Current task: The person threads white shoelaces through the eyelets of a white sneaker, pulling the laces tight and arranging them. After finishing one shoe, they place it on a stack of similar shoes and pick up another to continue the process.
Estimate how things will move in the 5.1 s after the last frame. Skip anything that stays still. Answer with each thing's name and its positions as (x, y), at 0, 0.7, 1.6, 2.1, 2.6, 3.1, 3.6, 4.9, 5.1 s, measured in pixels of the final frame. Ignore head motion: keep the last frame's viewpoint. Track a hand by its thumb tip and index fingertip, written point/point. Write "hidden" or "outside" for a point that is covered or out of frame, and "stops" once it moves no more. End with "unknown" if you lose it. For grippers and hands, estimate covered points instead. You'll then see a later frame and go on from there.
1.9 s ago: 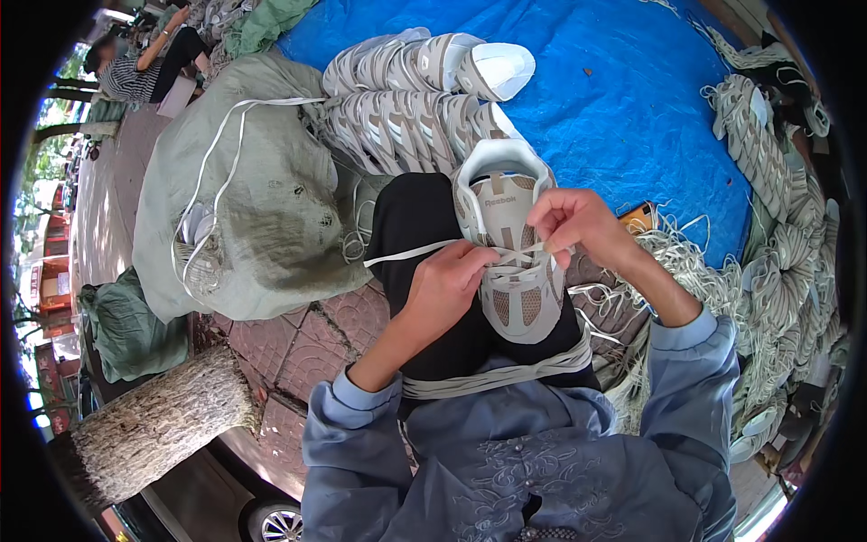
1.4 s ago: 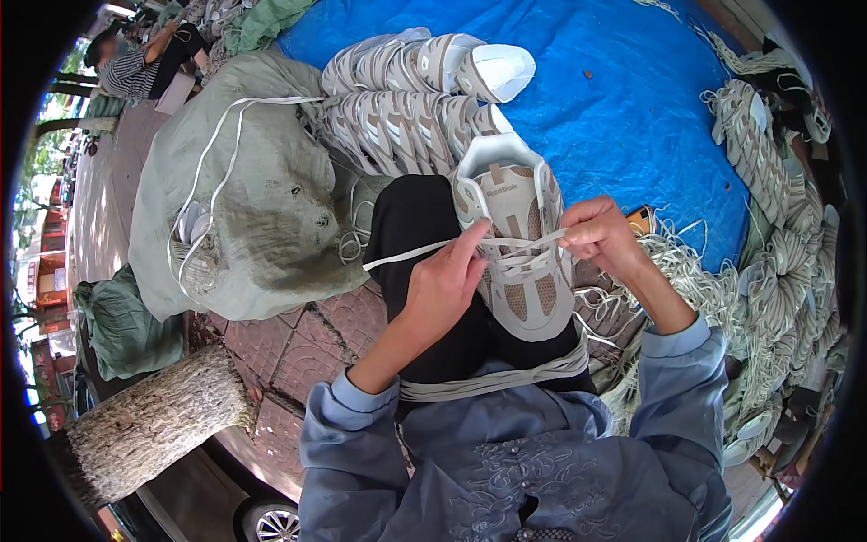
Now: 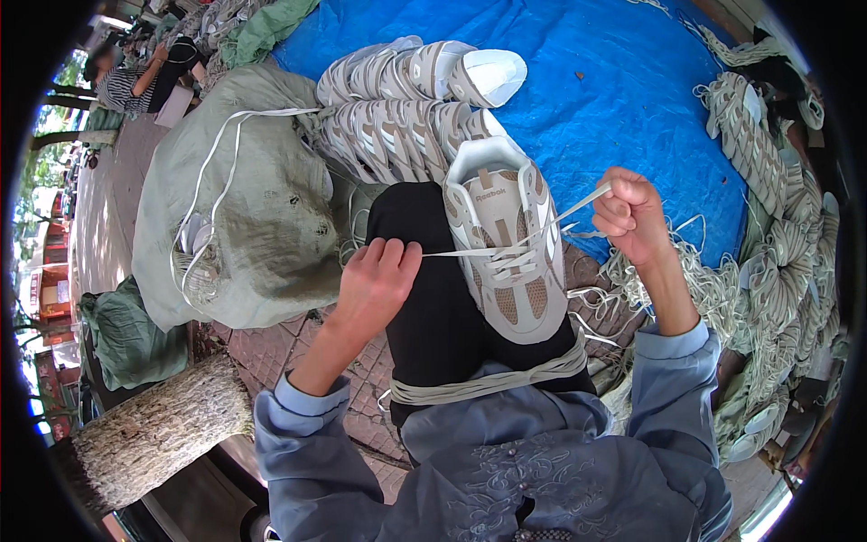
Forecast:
white flat shoelace: (507, 253) (496, 257) (508, 254) (505, 256) (503, 263) (506, 261) (493, 266) (503, 275) (509, 275)
left hand: (400, 268)/(410, 249) (412, 257)/(418, 242) (398, 227)/(410, 213) (159, 283)/(163, 276) (139, 336)/(143, 333) (190, 282)/(193, 277) (459, 259)/(462, 256) (471, 263)/(464, 259) (474, 267)/(474, 264)
right hand: (617, 182)/(620, 198) (526, 265)/(528, 253) (674, 169)/(665, 166) (745, 227)/(746, 228) (748, 223)/(746, 222) unknown

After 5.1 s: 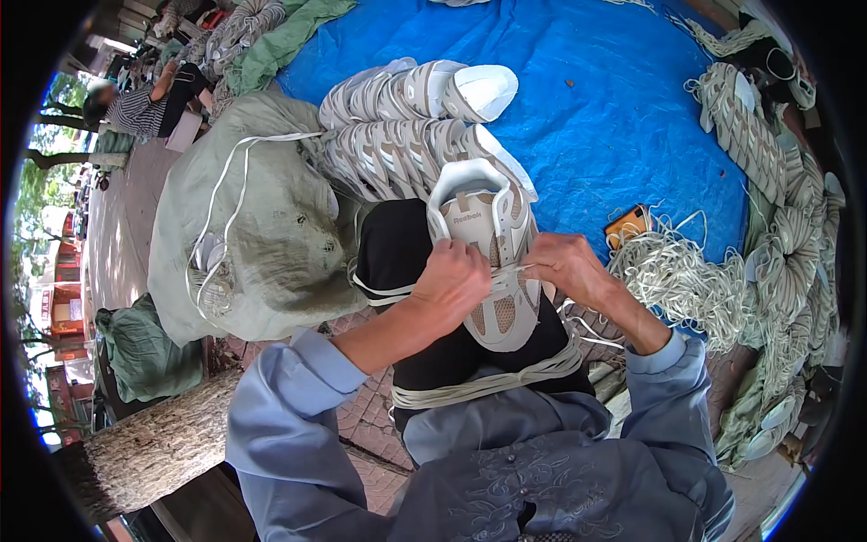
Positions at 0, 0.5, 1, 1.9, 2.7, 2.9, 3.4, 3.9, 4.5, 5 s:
white flat shoelace: (499, 279) (503, 273) (500, 275) (487, 265) (495, 258) (492, 260) (488, 259) (481, 261) (474, 260) (482, 262)
left hand: (466, 273)/(465, 271) (492, 259)/(491, 256) (495, 255)/(499, 250) (463, 273)/(477, 273) (195, 268)/(201, 266) (179, 278)/(185, 279) (162, 343)/(166, 347) (266, 268)/(271, 266) (180, 289)/(182, 268) (202, 285)/(206, 278)
right hand: (528, 277)/(526, 263) (527, 266)/(529, 261) (521, 264)/(529, 264) (473, 300)/(469, 296) (760, 151)/(755, 153) (739, 141)/(737, 152) (800, 160)/(801, 163) (531, 268)/(525, 260) (514, 263)/(518, 255) (528, 269)/(522, 258)

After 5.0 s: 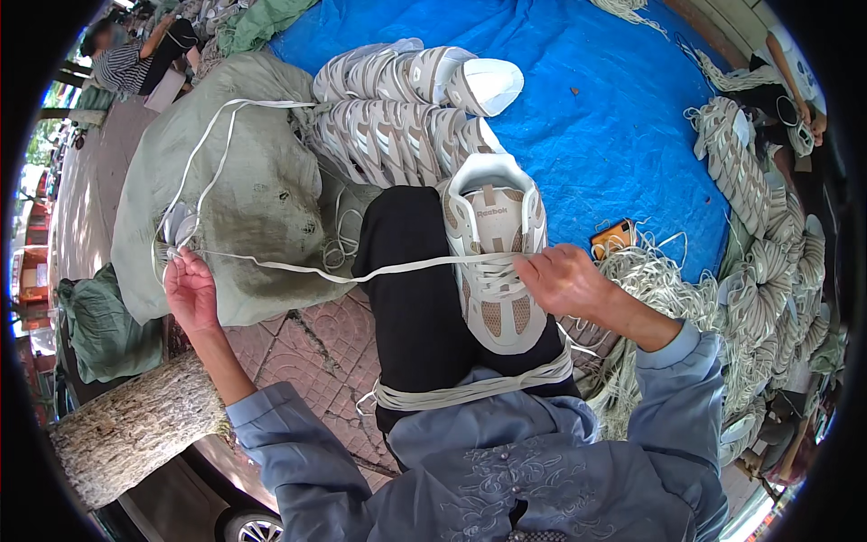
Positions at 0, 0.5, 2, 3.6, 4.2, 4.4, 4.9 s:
left hand: (171, 264)/(175, 255) (187, 263)/(193, 258) (416, 269)/(404, 241) (142, 317)/(145, 314) (369, 242)/(369, 229) (446, 258)/(458, 245) (459, 269)/(464, 262)
right hand: (535, 276)/(531, 265) (531, 277)/(527, 269) (533, 276)/(532, 268) (771, 246)/(771, 237) (573, 247)/(572, 242) (501, 270)/(500, 265) (505, 264)/(503, 249)

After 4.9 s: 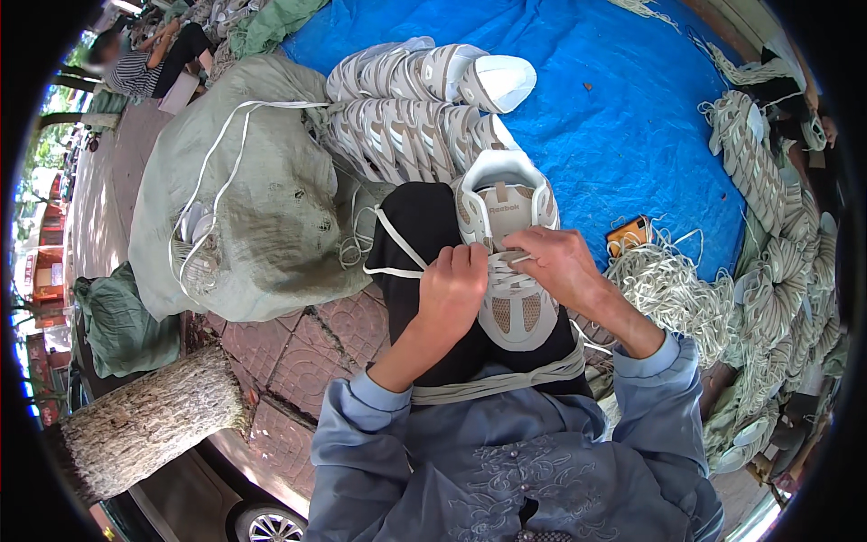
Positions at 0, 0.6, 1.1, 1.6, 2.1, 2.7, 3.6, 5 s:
white and beige sneaker: (511, 249) (505, 249) (498, 247) (492, 249) (493, 251) (496, 251) (498, 252) (514, 246)
white flat shoelace: (501, 268) (508, 268) (509, 266) (498, 269) (507, 271) (513, 270) (516, 275) (516, 247)
left hand: (470, 265)/(475, 259) (478, 264)/(486, 242) (482, 259)/(483, 247) (480, 256)/(473, 259) (502, 262)/(501, 251) (507, 255)/(507, 251) (522, 246)/(526, 246) (179, 233)/(182, 224)
right hand: (516, 261)/(514, 246) (522, 260)/(515, 238) (515, 261)/(512, 238) (516, 262)/(517, 252) (520, 260)/(514, 237) (530, 265)/(533, 258) (547, 257)/(548, 256) (750, 159)/(740, 150)

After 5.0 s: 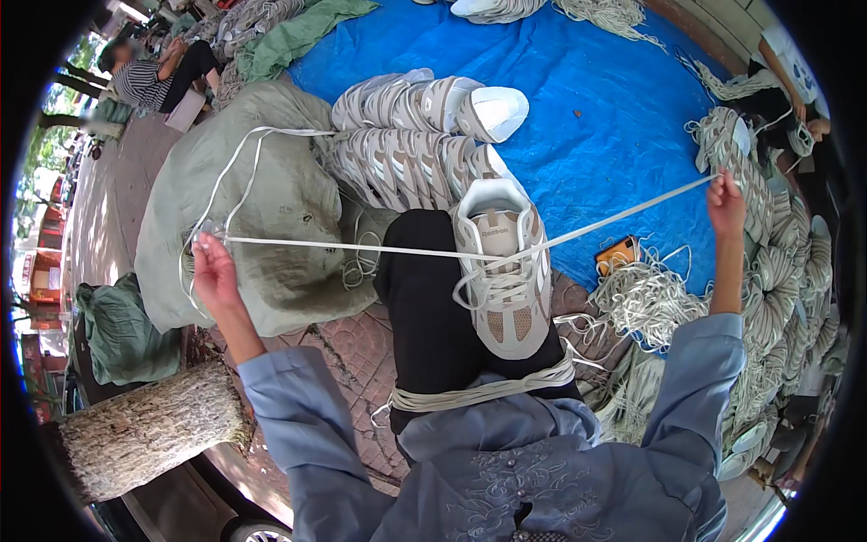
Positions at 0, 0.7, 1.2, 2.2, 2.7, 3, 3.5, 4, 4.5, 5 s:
white flat shoelace: (505, 267) (504, 268) (505, 275) (513, 278) (515, 275) (511, 273) (503, 274) (494, 270) (497, 264) (479, 268)
left hand: (195, 249)/(199, 240) (339, 219)/(345, 209) (487, 260)/(488, 254) (512, 273)/(505, 267) (513, 274)/(513, 276) (513, 277)/(512, 273) (465, 268)/(460, 256) (407, 253)/(409, 249) (320, 155)/(329, 141) (472, 235)/(489, 212)
right hand: (727, 173)/(717, 166) (721, 194)/(717, 195) (527, 274)/(534, 279) (530, 270)/(534, 268) (531, 267)/(542, 261) (528, 288)/(526, 277) (533, 283)/(534, 275) (526, 262)/(529, 262) (523, 260)/(522, 246) (481, 239)/(458, 186)

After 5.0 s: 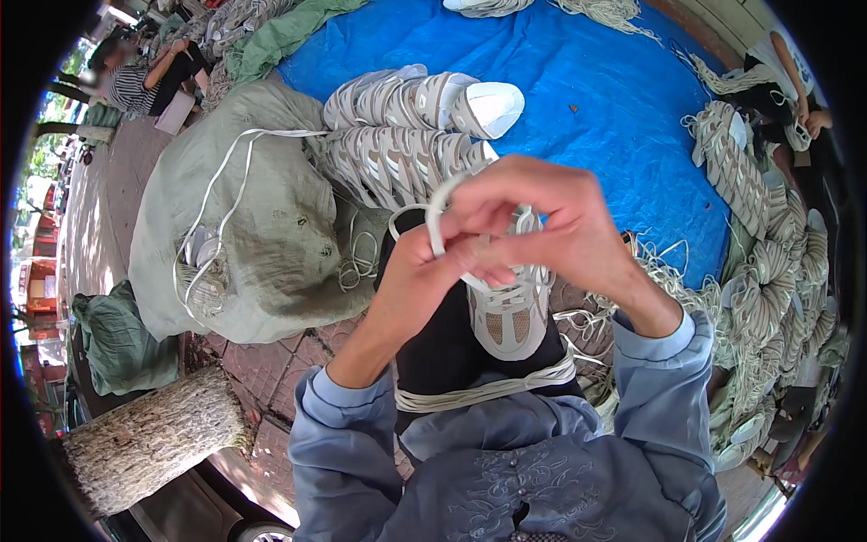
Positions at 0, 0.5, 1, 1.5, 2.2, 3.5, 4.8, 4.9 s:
white flat shoelace: (488, 280) (476, 274) (504, 276) (504, 280) (506, 279) (500, 284) stops
left hand: (480, 247)/(496, 219) (323, 198)/(368, 188) (185, 268)/(196, 269) (417, 236)/(433, 238) (485, 261)/(496, 248) (478, 268)/(482, 262) (473, 273)/(474, 271) (474, 271)/(475, 270)
right hand: (489, 251)/(465, 195) (501, 212)/(486, 213) (788, 183)/(781, 180) (537, 264)/(531, 255) (525, 264)/(526, 263) (505, 261)/(505, 258) (497, 268)/(502, 262) (498, 267)/(503, 263)

